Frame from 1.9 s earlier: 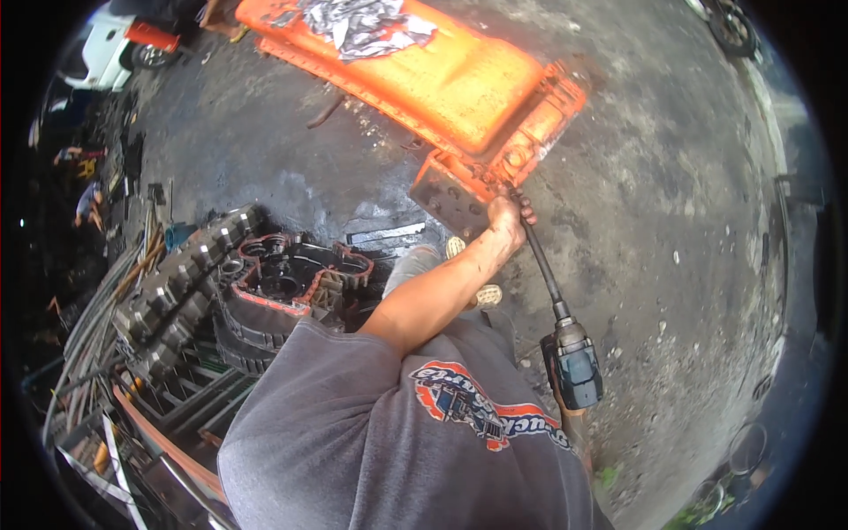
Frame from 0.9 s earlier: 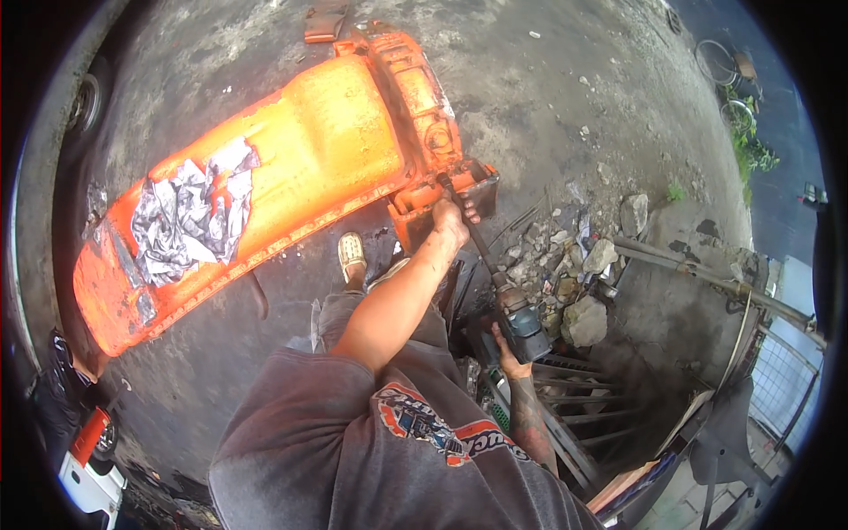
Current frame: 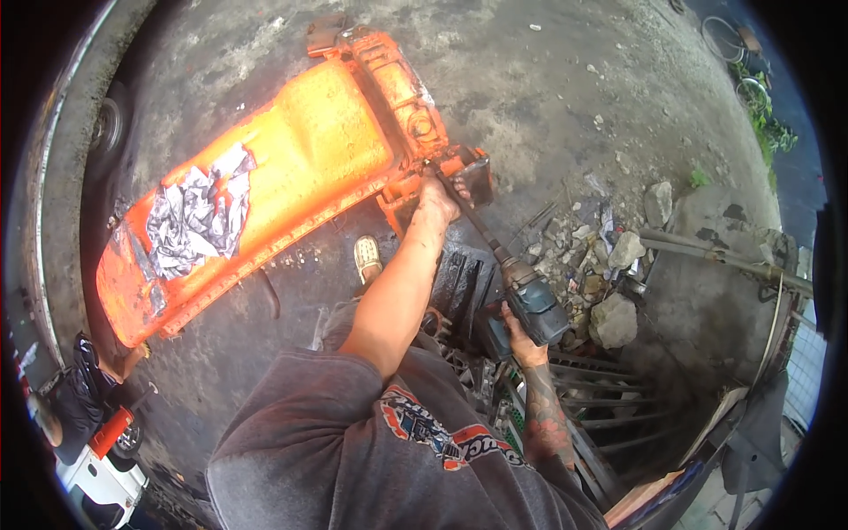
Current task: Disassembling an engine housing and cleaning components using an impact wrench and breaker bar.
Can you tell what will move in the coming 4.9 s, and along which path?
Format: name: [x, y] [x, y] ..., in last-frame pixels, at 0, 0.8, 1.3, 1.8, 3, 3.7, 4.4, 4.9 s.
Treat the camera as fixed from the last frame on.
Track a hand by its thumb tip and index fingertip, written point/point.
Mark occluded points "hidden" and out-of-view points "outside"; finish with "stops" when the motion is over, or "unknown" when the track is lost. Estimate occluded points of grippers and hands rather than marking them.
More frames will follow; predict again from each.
cordless impact wrench: [530, 309] [516, 339] [521, 317] [554, 292] [542, 318] [496, 384] [451, 410] [427, 360]
long socket extension bar: [469, 215] [484, 225] [481, 220] [498, 211] [489, 215] [475, 284] [451, 310] [424, 263]
left hand: [424, 168]/[452, 176] [448, 165]/[472, 179] [445, 165]/[469, 175] [452, 162]/[477, 173] [460, 167]/[476, 176] [455, 223]/[472, 236] [446, 255]/[456, 265] [439, 216]/[448, 220]
right hand: [500, 316]/[503, 307] [482, 341]/[489, 333] [494, 311]/[492, 320] [531, 290]/[524, 295] [516, 318]/[514, 325] [469, 378]/[478, 371] [440, 398]/[444, 393] [418, 359]/[427, 350]

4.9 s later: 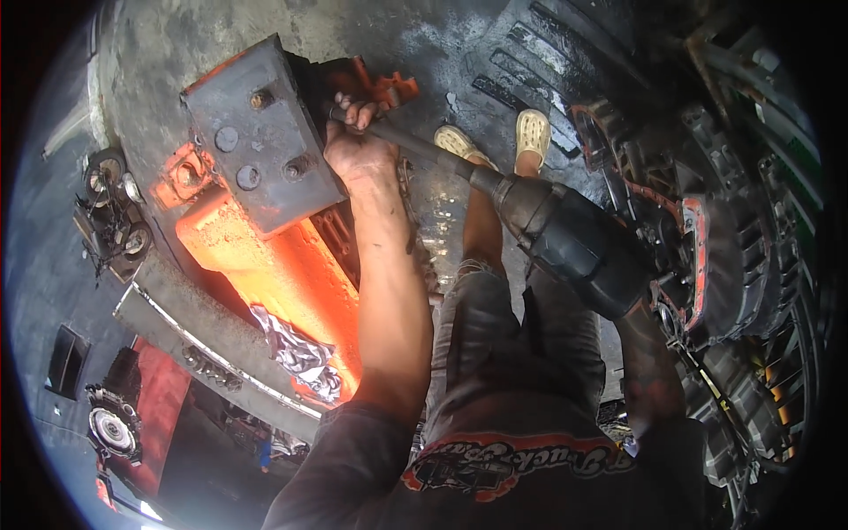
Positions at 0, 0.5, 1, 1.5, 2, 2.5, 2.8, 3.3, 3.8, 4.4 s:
cordless impact wrench: [583, 248] [578, 232] [568, 181] [634, 167] [649, 192] [624, 202] [621, 178] [637, 200] [644, 346] [277, 354]
long socket extension bar: [417, 146] [392, 125] [369, 117] [409, 105] [423, 111] [411, 110] [417, 102] [422, 94] [321, 308] [340, 404]
left hand: [332, 111]/[335, 100] [333, 113]/[335, 92] [295, 222]/[301, 185] [265, 200]/[244, 208] [267, 198]/[245, 206] [342, 106]/[349, 84] [335, 105]/[335, 93] [343, 92]/[329, 80] [268, 291]/[270, 284] [303, 400]/[299, 392]
right hand: [566, 264]/[569, 232] [591, 231]/[581, 164] [522, 256]/[510, 215] [577, 243]/[568, 222] [618, 258]/[604, 224] [584, 255]/[570, 233] [572, 235]/[573, 206] [595, 250]/[597, 218] [605, 357]/[611, 340] [287, 361]/[258, 367]

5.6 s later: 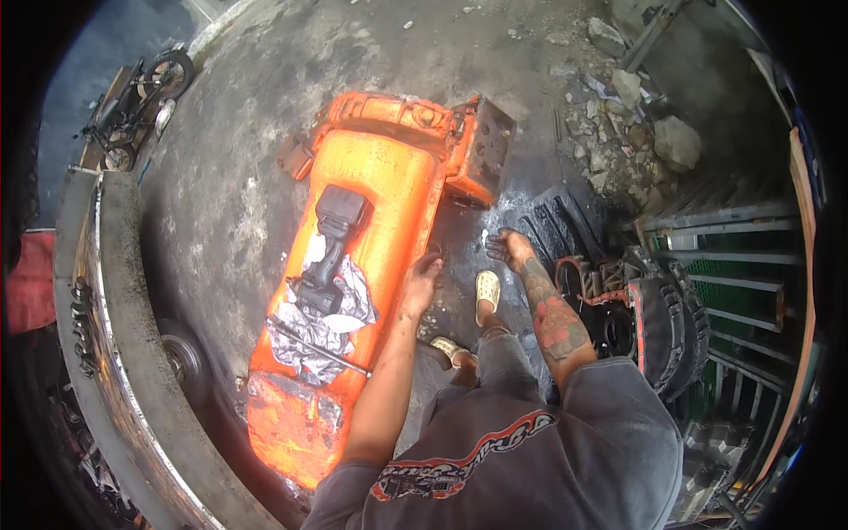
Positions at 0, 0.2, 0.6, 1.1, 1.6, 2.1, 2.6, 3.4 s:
orange engine mount with dark plate: [481, 150] [481, 150] [475, 172] [482, 119] stops
left hand: [438, 262]/[436, 255] [445, 209]/[445, 211] [459, 183]/[464, 185] [477, 16]/[469, 18] [421, 351]/[424, 345] [471, 268]/[468, 259] [507, 210]/[501, 204] [491, 53]/[488, 56]
right hand: [498, 237]/[493, 234] [487, 216]/[480, 215] [482, 206]/[473, 203] [632, 103]/[625, 90] [586, 404]/[587, 399] [623, 305]/[620, 295] [627, 240]/[623, 228] [621, 86]/[619, 90]

